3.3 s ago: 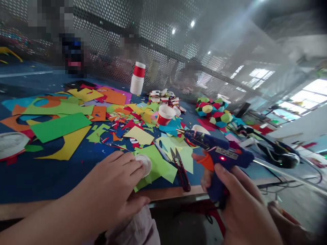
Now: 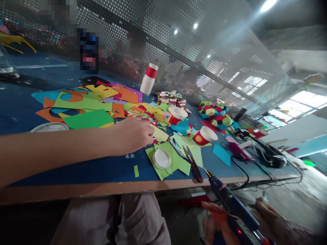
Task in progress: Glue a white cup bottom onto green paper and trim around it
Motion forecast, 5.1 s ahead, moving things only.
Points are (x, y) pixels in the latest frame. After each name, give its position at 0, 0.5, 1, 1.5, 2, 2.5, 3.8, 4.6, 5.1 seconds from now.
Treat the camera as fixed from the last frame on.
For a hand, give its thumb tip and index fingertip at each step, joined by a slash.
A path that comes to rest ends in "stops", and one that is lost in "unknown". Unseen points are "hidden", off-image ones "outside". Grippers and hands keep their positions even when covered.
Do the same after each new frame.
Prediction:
blue hot glue gun: hidden hidden hidden (232, 186) (222, 167) (217, 157) (211, 150) stops
left hand: (145, 144)/(143, 146) (136, 152)/(142, 155) (136, 159)/(146, 154) (138, 163)/(150, 151) (138, 163)/(147, 148) (138, 161)/(147, 146) (139, 156)/(142, 157) stops

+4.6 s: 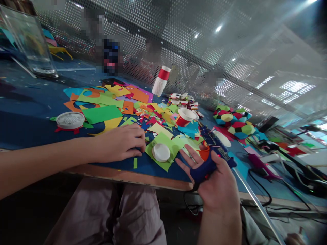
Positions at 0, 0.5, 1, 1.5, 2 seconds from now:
blue hot glue gun: (216, 154) (216, 153) (215, 153) (216, 153) (211, 144)
left hand: (141, 151)/(141, 152) (141, 152)/(143, 152) (143, 151)/(140, 154) (143, 152)/(143, 151) (144, 141)/(139, 144)
right hand: (208, 150)/(201, 148) (207, 151)/(201, 147) (207, 150)/(201, 146) (208, 150)/(202, 147) (202, 144)/(196, 141)

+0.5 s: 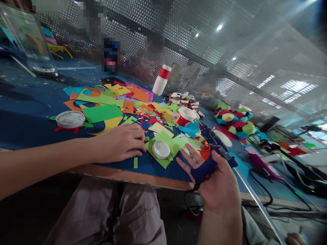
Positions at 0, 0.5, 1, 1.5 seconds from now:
blue hot glue gun: (217, 153) (217, 153) (218, 153) (213, 143)
left hand: (142, 152)/(144, 152) (144, 151)/(141, 153) (143, 151)/(143, 151) (145, 141)/(140, 144)
right hand: (209, 150)/(202, 147) (208, 150)/(202, 146) (209, 150)/(203, 147) (203, 144)/(197, 141)

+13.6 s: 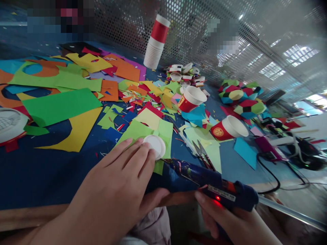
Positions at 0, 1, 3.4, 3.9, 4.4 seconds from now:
blue hot glue gun: (217, 187) (214, 170) (219, 159) (218, 161) (216, 163)
white paper cup bottom: (155, 146) (154, 147) (138, 152) stops
light green paper sheet: (141, 137) (141, 137) (132, 148) (127, 145) (123, 142)
left hand: (162, 181)/(156, 153) (160, 181)/(157, 153) (166, 207)/(166, 188) unknown
right hand: (190, 192)/(210, 228) (193, 175)/(212, 210) (203, 165)/(196, 185) (201, 167)/(194, 186) (197, 167)/(190, 190)

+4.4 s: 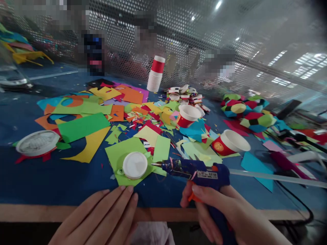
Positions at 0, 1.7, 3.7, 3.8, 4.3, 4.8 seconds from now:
blue hot glue gun: (204, 176) (186, 197) (190, 199) (190, 199) (188, 188) (187, 177)
white paper cup bottom: (135, 165) (129, 163) stops
left hand: (126, 210)/(131, 207) (130, 215)/(132, 177) (134, 209)/(135, 167) (133, 209)/(135, 167) (133, 207)/(132, 165) (131, 205)/(132, 164)
right hand: (185, 179)/(182, 204) (160, 204)/(174, 227) (164, 202)/(178, 242) (164, 200)/(180, 241) (164, 192)/(181, 229) (165, 184)/(180, 222)

